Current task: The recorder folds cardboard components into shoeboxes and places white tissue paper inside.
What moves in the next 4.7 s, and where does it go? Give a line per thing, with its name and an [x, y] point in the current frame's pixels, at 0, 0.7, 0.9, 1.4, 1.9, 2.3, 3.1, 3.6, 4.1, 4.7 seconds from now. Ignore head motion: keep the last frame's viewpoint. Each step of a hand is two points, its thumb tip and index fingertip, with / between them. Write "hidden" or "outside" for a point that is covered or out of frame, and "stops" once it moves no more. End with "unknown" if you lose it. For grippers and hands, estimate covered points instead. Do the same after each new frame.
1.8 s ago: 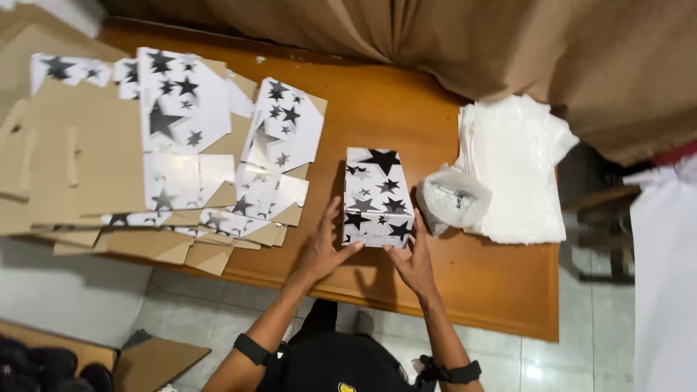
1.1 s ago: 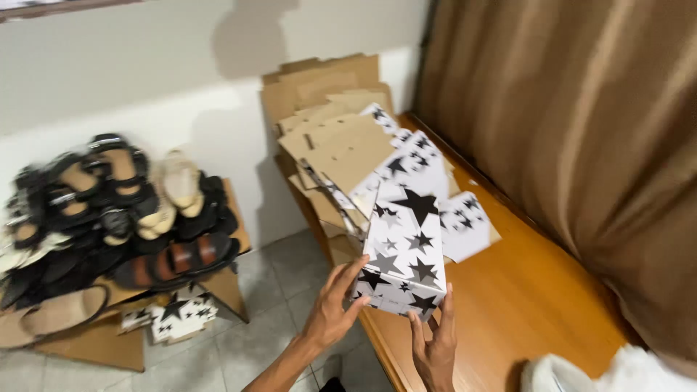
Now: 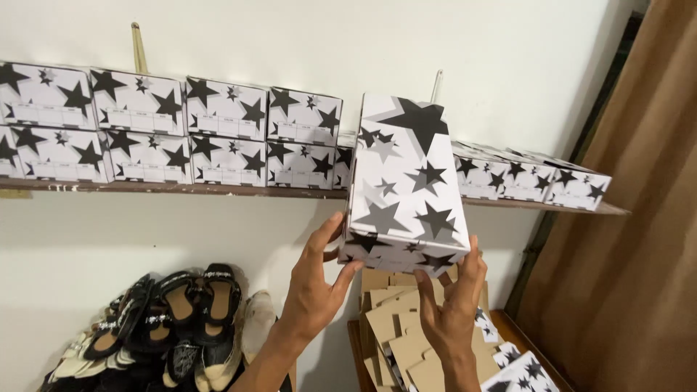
white shoebox with black stars: [405, 183] [379, 91] [374, 90] [371, 95] [368, 98] hidden hidden hidden hidden hidden
white shoebox with black stars: [479, 368] [479, 368] [479, 368] [479, 368] [479, 368] [479, 368] [479, 368] [492, 365] outside outside
left hand: [363, 268]/[337, 214] [351, 132]/[335, 95] [347, 124]/[334, 83] [344, 120]/[342, 107] [345, 177]/[337, 156] [348, 306]/[344, 294] outside outside outside outside
right hand: [419, 272]/[471, 236] [393, 142]/[427, 110] [389, 136]/[415, 110] [381, 129]/[391, 114] [382, 171]/[392, 151] [398, 294]/[404, 282] outside outside outside outside

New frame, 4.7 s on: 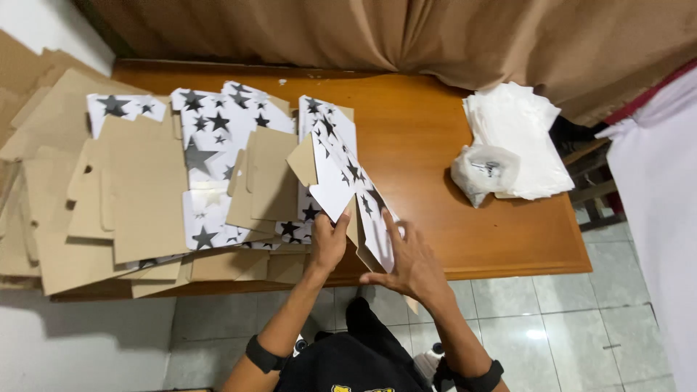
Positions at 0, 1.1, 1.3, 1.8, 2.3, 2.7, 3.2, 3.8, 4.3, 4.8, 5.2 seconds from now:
white shoebox with black stars: [346, 201] [452, 199] [440, 192] [440, 187] [453, 181] [453, 184] [448, 182] [439, 176] [439, 178] [441, 174] [441, 173]
left hand: [346, 213]/[343, 221] [441, 184]/[435, 156] [431, 178]/[419, 152] [432, 192]/[425, 161] [473, 210]/[438, 166] [479, 230]/[446, 169] [469, 225]/[443, 172] [455, 186]/[436, 162] [456, 176]/[438, 152] [451, 177]/[435, 152] [450, 178]/[435, 152]
right hand: [362, 279]/[389, 211] [504, 187]/[511, 160] [480, 178]/[487, 154] [451, 161]/[471, 126] [446, 165]/[473, 128] [449, 165]/[468, 132] [456, 165]/[475, 134] [459, 161]/[468, 139] [461, 157]/[468, 136] [481, 178]/[474, 166] [478, 189]/[473, 184]

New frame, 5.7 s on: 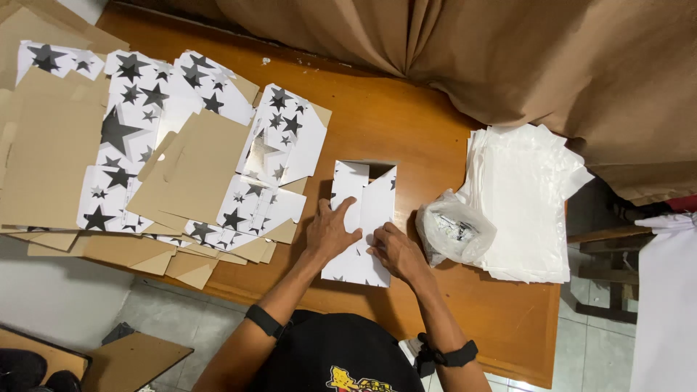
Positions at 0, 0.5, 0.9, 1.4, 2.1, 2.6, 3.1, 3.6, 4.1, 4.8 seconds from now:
white shoebox with black stars: [360, 223] [362, 224] [361, 224] [355, 230] [356, 235] [356, 242] [356, 224] [353, 218] [348, 234] [347, 223]
left hand: [360, 235]/[352, 200] [361, 233]/[351, 200] [361, 232]/[353, 198] [352, 240]/[346, 206] [351, 243]/[350, 212] [353, 246]/[351, 215] [349, 232]/[339, 203] [347, 232]/[308, 201] [312, 212]/[285, 182] [314, 264]/[281, 211]
right hand: [370, 251]/[378, 243] [372, 252]/[382, 248] [364, 252]/[367, 243] [387, 199]/[391, 180] [381, 211]/[362, 200] [369, 227]/[364, 205] [393, 223]/[412, 213] [379, 244]/[408, 229] [367, 272]/[401, 233] [373, 280]/[401, 245]

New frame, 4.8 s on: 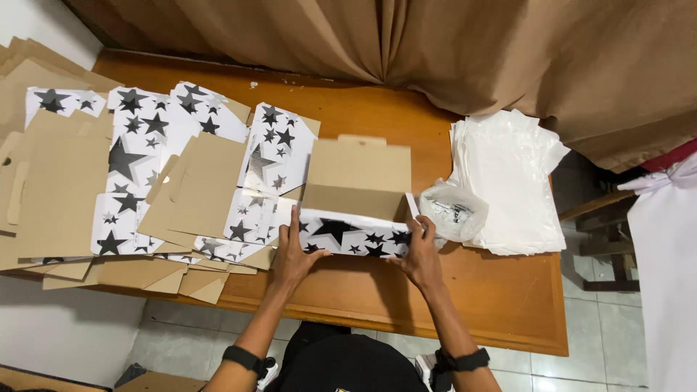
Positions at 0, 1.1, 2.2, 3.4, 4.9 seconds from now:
white shoebox with black stars: [356, 212] [347, 209] [362, 185] stops
white tissue paper sheet: hidden hidden [532, 185] [552, 182] [359, 226]
left hand: [331, 254]/[293, 208] [311, 244]/[303, 227] [511, 261]/[502, 249] [533, 249]/[520, 248] [309, 221]/[299, 212]
right hand: [389, 261]/[411, 223] [385, 255]/[408, 233] [520, 256]/[530, 245] [550, 237]/[549, 238] [414, 234]/[433, 222]

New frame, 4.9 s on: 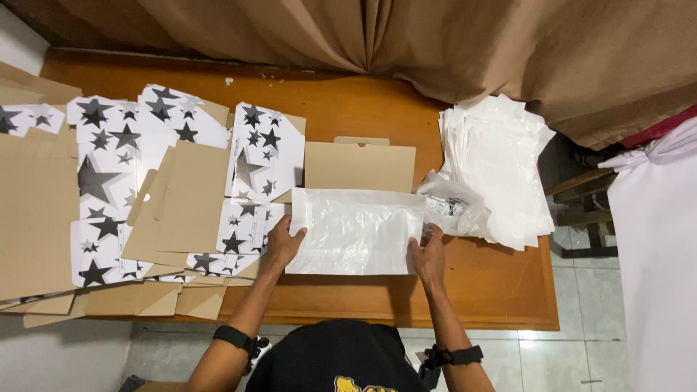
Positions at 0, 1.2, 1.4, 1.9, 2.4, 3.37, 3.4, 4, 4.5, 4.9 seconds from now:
white shoebox with black stars: [358, 174] [358, 174] [358, 174] [358, 174] [358, 174] [358, 174] [358, 174] [358, 174] [358, 174] [340, 202]
small white sachet: hidden hidden hidden hidden hidden hidden hidden [447, 225] [357, 242] hidden
left hand: [305, 229]/[295, 219] [332, 245]/[338, 219] [335, 251]/[339, 216] [326, 251]/[342, 220] [327, 242]/[333, 218] [432, 236]/[434, 223] [433, 236]/[435, 223] [437, 241]/[436, 224] [360, 250]/[357, 233] [307, 204]/[287, 183]
right hand: [412, 239]/[430, 226] [380, 240]/[374, 218] [381, 238]/[376, 221] [382, 245]/[376, 220] [377, 241]/[373, 224] [452, 229]/[446, 219] [452, 226]/[446, 218] [456, 230]/[460, 229] [366, 244]/[364, 237] [396, 204]/[407, 185]

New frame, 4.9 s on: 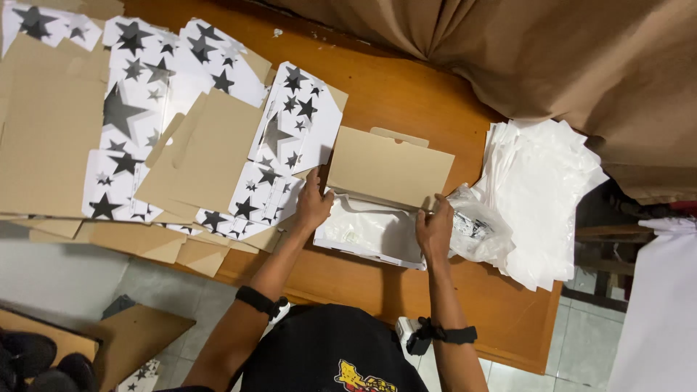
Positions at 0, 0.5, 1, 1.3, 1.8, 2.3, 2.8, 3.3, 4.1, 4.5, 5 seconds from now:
white shoebox with black stars: [379, 209] [374, 218] [365, 242] [365, 248] [366, 250] [366, 246] [365, 246] [367, 245] [364, 246] [373, 244] [372, 248]
left hand: [331, 189]/[315, 163] [310, 172]/[320, 176] [323, 237]/[313, 207] [327, 251]/[319, 226] [341, 273]/[353, 247] [342, 265]/[356, 252] [343, 265]/[355, 254] [343, 267]/[352, 254] [335, 264]/[351, 255] [334, 243]/[354, 241] [344, 274]/[335, 264]
right hand: [422, 211]/[440, 195] [473, 214]/[443, 205] [410, 257]/[418, 238] [403, 257]/[420, 241] [361, 281]/[370, 255] [384, 274]/[373, 253] [373, 276]/[372, 256] [368, 280]/[369, 258] [360, 271]/[358, 264] [357, 275]/[359, 265] [394, 282]/[418, 261]

